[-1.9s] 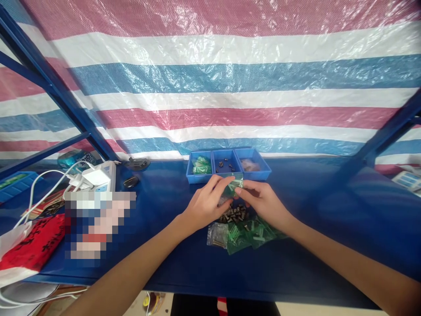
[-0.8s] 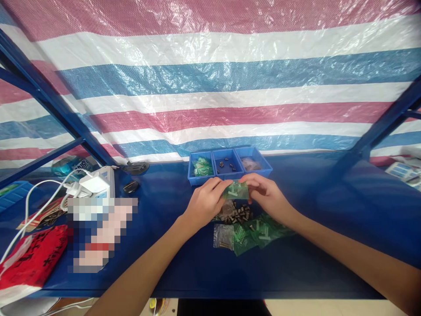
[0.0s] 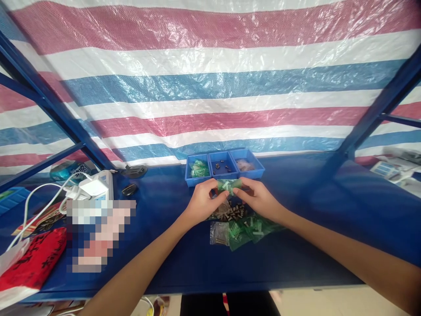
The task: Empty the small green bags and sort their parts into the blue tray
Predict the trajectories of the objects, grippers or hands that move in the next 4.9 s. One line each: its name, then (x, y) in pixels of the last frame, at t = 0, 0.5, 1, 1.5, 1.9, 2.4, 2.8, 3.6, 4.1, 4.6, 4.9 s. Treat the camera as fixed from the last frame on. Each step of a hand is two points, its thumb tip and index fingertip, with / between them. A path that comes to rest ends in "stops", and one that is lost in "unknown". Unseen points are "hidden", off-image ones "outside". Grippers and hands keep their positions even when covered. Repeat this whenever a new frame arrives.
small green bag of parts: (228, 186) (229, 187) (230, 188) (227, 181) (206, 167) (199, 169) stops
left hand: (229, 191)/(221, 197) (230, 190)/(223, 197) (221, 191)/(227, 181) (226, 188)/(222, 178) (203, 169)/(207, 165) (190, 170)/(194, 165) (202, 169)/(203, 161) (221, 192)/(223, 191) (223, 194)/(226, 194) stops
right hand: (233, 190)/(236, 195) (230, 192)/(232, 195) (231, 190)/(225, 192) (235, 184)/(233, 179) (219, 171)/(214, 172) (212, 166)/(207, 164) (243, 188)/(235, 186) (236, 203)/(233, 203) (239, 205)/(235, 209) (238, 193)/(238, 196) (238, 190)/(235, 192)

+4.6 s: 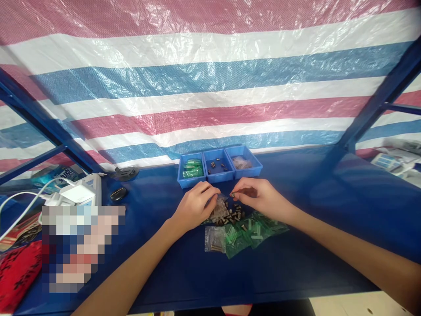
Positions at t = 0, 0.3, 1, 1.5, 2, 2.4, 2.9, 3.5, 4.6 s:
small black metal-tipped connector: (232, 195) (230, 196) (226, 198) (228, 197) (226, 202) (227, 199) (227, 194) (225, 194) hidden
left hand: (216, 196)/(221, 194) (216, 197)/(223, 194) (225, 202)/(224, 200) (225, 203)/(226, 200) (229, 205)/(224, 203) (226, 201)/(226, 199) (228, 200)/(229, 196) (228, 196)/(226, 197) (219, 200)/(222, 199)
right hand: (234, 195)/(233, 197) (233, 192)/(230, 193) (228, 198)/(226, 201) (229, 199)/(229, 196) (227, 200)/(226, 204) (228, 199)/(227, 202) (231, 195)/(227, 192) (229, 198)/(224, 199) (235, 206)/(232, 209)

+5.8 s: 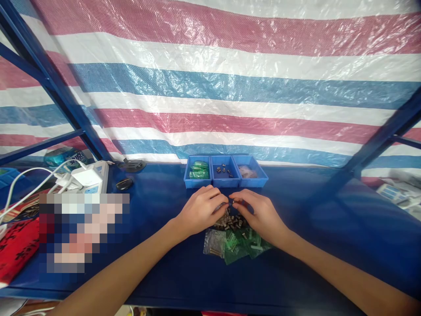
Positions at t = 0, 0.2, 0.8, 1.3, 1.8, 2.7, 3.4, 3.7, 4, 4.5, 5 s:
small black metal-tipped connector: (231, 202) (228, 201) (229, 206) (230, 202) (231, 203) (230, 203) (230, 197) (225, 171) hidden hidden hidden
left hand: (227, 205)/(227, 205) (226, 204)/(226, 205) (232, 211)/(228, 208) (228, 204)/(228, 203) (227, 204)/(233, 198) (232, 207)/(230, 203) (230, 196)/(228, 205) (217, 192)/(220, 192) (217, 195)/(221, 194) (218, 201)/(221, 195) (216, 196)/(221, 193)
right hand: (236, 203)/(229, 200) (238, 202)/(227, 202) (233, 205)/(232, 210) (233, 204)/(230, 205) (233, 204)/(235, 211) (232, 202)/(234, 212) (233, 202)/(229, 200) (230, 173)/(226, 166) (238, 207)/(232, 205) (235, 213)/(228, 213) (235, 212)/(226, 210)

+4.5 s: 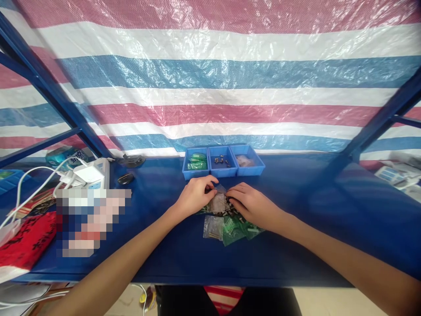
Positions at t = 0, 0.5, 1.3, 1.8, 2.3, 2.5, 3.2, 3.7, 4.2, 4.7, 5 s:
small clear bag of parts: (218, 201) (217, 199) (216, 198) (231, 184) (230, 183) (227, 184) (228, 182) (226, 185) (245, 159) stops
left hand: (215, 190)/(219, 184) (214, 185)/(218, 182) (225, 184)/(220, 183) (225, 195)/(234, 182) (222, 188)/(230, 183) (223, 189)/(229, 181) (222, 189)/(229, 177) (221, 187)/(226, 183) (216, 182)/(220, 171) (213, 182)/(218, 179) (214, 185)/(219, 184)
right hand: (232, 200)/(226, 201) (231, 199)/(223, 198) (230, 200)/(223, 184) (234, 188)/(228, 179) (233, 190)/(228, 176) (233, 189)/(228, 191) (234, 186)/(228, 188) (235, 188)/(228, 183) (251, 155)/(249, 157) (235, 196)/(231, 197) (237, 197)/(233, 199)

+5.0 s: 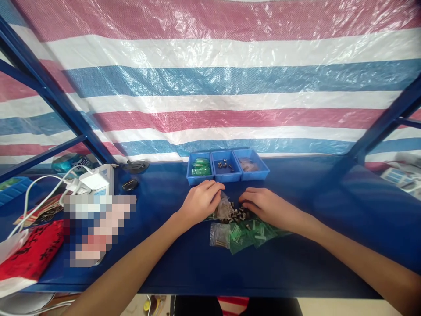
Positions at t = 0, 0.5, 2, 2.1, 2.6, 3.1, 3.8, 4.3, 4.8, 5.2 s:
left hand: (219, 191)/(225, 189) (219, 191)/(225, 188) (235, 205)/(230, 201) (235, 206)/(229, 203) (233, 203)/(233, 202) (231, 198)/(240, 192) (234, 194)/(235, 195) (236, 195)/(236, 197) (234, 200)/(236, 197) (234, 198)/(230, 203)
right hand: (243, 202)/(239, 205) (245, 204)/(243, 208) (236, 199)/(236, 200) (235, 199)/(236, 201) (238, 200)/(239, 205) (239, 199)/(234, 201) (238, 203)/(233, 199) (239, 199)/(236, 200) (237, 197)/(237, 202) (238, 198)/(234, 195)

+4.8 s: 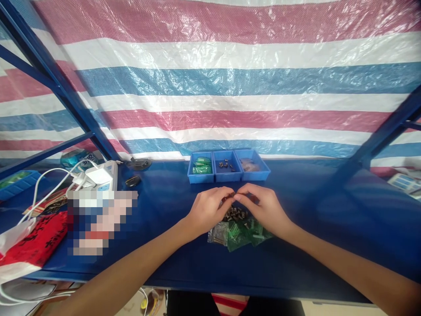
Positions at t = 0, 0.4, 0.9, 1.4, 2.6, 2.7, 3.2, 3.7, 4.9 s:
small black metal-tipped connector: (234, 194) (233, 191) (231, 166) hidden hidden hidden hidden hidden hidden
small clear bag of parts: (222, 211) (222, 211) (222, 211) (221, 205) (231, 194) (232, 195) (231, 200) (229, 195) (230, 191)
left hand: (234, 198)/(235, 196) (233, 196)/(230, 201) (220, 181)/(216, 191) (220, 200)/(217, 192) (237, 203)/(238, 183) (236, 207)/(236, 183) (231, 200)/(232, 199) (233, 198)/(237, 197) (223, 193)/(235, 183)
right hand: (236, 194)/(236, 200) (237, 196)/(234, 192) (235, 169)/(232, 169) (239, 206)/(232, 202) (238, 194)/(240, 199) (239, 192)/(240, 194) (241, 194)/(235, 200) (239, 197)/(237, 202) (240, 194)/(232, 193)

